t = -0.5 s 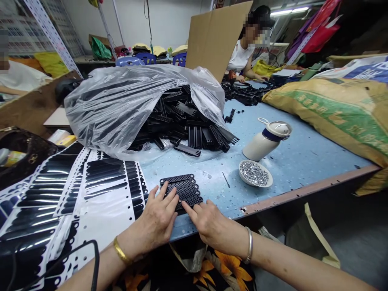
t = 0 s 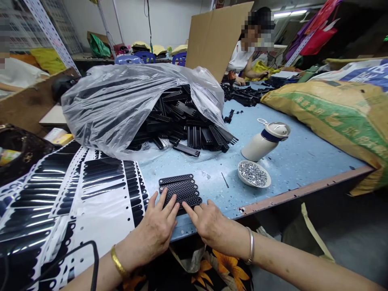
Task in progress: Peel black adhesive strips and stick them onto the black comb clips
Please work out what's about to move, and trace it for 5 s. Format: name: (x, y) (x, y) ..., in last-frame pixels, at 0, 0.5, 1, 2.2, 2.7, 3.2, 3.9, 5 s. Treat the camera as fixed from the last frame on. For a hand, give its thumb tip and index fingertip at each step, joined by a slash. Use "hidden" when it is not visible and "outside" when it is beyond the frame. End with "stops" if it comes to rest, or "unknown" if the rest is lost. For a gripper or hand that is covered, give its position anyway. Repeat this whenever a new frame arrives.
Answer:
black comb clip: (189, 204) (189, 204) (189, 204) (189, 204) (189, 204) (189, 204) (183, 204) (180, 204)
black comb clip: (184, 196) (184, 196) (184, 196) (184, 196) (184, 196) (184, 196) (181, 195) (175, 194)
left hand: (174, 219)/(180, 204) (171, 219)/(180, 205) (171, 219)/(180, 204) (170, 219)/(181, 205) (156, 226)/(168, 208) (154, 218)/(162, 202) (162, 210)/(164, 196) (153, 205)/(155, 184)
right hand: (200, 223)/(183, 203) (218, 219)/(198, 200) (214, 213)/(198, 201) (214, 210)/(200, 194) (218, 217)/(198, 197) (213, 211)/(197, 198) (198, 204)/(193, 198) (203, 175)/(195, 171)

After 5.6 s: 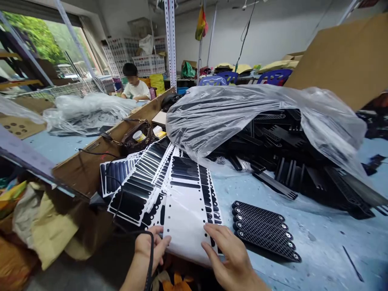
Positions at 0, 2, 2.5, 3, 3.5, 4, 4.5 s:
black adhesive strip: hidden (173, 171) (224, 202) (286, 239) (272, 268) (294, 259) (272, 256)
white backing sheet with black strips: (185, 206) (186, 205) (185, 197) stops
left hand: (173, 232)/(166, 232) (171, 174)/(173, 176) (213, 193)/(209, 193) (261, 221)/(252, 225) (259, 250)/(249, 257) (238, 244)/(237, 238) (241, 246)/(244, 240)

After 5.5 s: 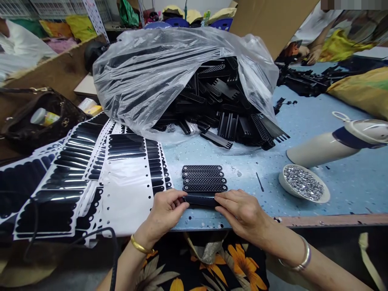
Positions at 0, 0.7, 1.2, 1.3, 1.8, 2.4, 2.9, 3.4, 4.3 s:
right hand: (219, 205)/(210, 201) (218, 204)/(213, 205) (218, 205)/(210, 200) (219, 206)/(210, 200) (222, 208)/(211, 198) (222, 208)/(211, 199) (234, 214)/(234, 199) (221, 203)/(225, 204) (228, 196)/(228, 204)

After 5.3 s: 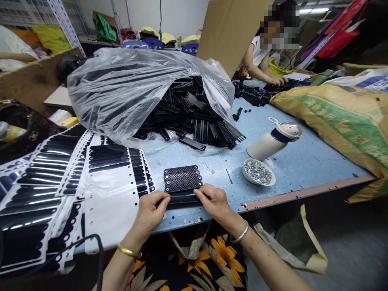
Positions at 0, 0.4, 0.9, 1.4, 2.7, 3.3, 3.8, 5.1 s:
black adhesive strip: hidden hidden hidden hidden (106, 201) (110, 196) (183, 171) (183, 183)
white backing sheet with black strips: (110, 192) (110, 192) (110, 192) (110, 192) (123, 230) (139, 236) (120, 220) (123, 198)
left hand: (168, 197)/(172, 201) (168, 197)/(172, 201) (170, 199)/(171, 204) (129, 205)/(128, 194) (89, 211)/(96, 205) (118, 216)/(121, 215) (83, 202)/(85, 188) (173, 180)/(168, 191)
right hand: (195, 189)/(195, 198) (186, 189)/(192, 201) (184, 191)/(193, 199) (229, 193)/(227, 203) (123, 274)/(126, 269) (113, 209)/(117, 210) (201, 166)/(200, 162) (200, 184)/(193, 186)

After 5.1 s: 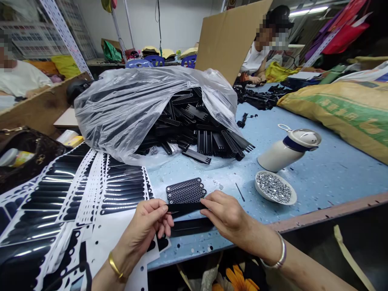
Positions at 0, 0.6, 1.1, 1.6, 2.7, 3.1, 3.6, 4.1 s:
black adhesive strip: (185, 207) (198, 194) (193, 201) (189, 205) stops
left hand: (173, 205)/(168, 216) (164, 214)/(165, 211) (169, 212)/(173, 208) (170, 211)/(175, 205) (170, 211)/(174, 206) (169, 212)/(173, 206) (170, 211)/(173, 206) (171, 206)/(173, 206)
right hand: (204, 208)/(197, 210) (210, 202)/(209, 202) (207, 202)/(203, 200) (206, 207)/(199, 204) (203, 206)/(198, 205) stops

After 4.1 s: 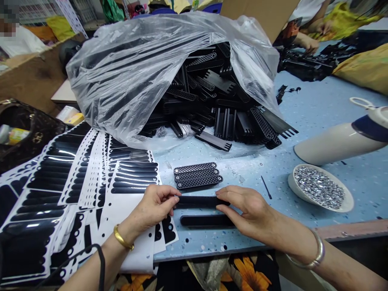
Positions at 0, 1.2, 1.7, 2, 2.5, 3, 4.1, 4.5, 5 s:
black comb clip: (201, 203) (207, 204) (204, 205) (203, 206) (205, 205) (201, 202) (208, 205) (214, 201) (218, 204)
black adhesive strip: (201, 201) (207, 202) (204, 204) (203, 204) (205, 204) (202, 201) (208, 203) (214, 201) (218, 203)
thin dark needle tool: (266, 187) (266, 187) (266, 187) (266, 187) (266, 187) (266, 187) (260, 186) (260, 207) (257, 204)
left hand: (181, 200)/(183, 199) (185, 201)/(182, 200) (185, 203)/(182, 199) (184, 208)/(183, 197) (184, 210)/(184, 208) (181, 213)/(186, 202) (176, 187)/(177, 186) (215, 206)/(207, 205) (213, 205)/(215, 210)
right hand: (220, 204)/(214, 205) (222, 206)/(215, 198) (230, 203)/(227, 196) (227, 205)/(227, 197) (205, 203)/(223, 195) (213, 192)/(222, 189) (269, 190)/(268, 199) (270, 209)/(256, 206) (268, 208)/(251, 206)

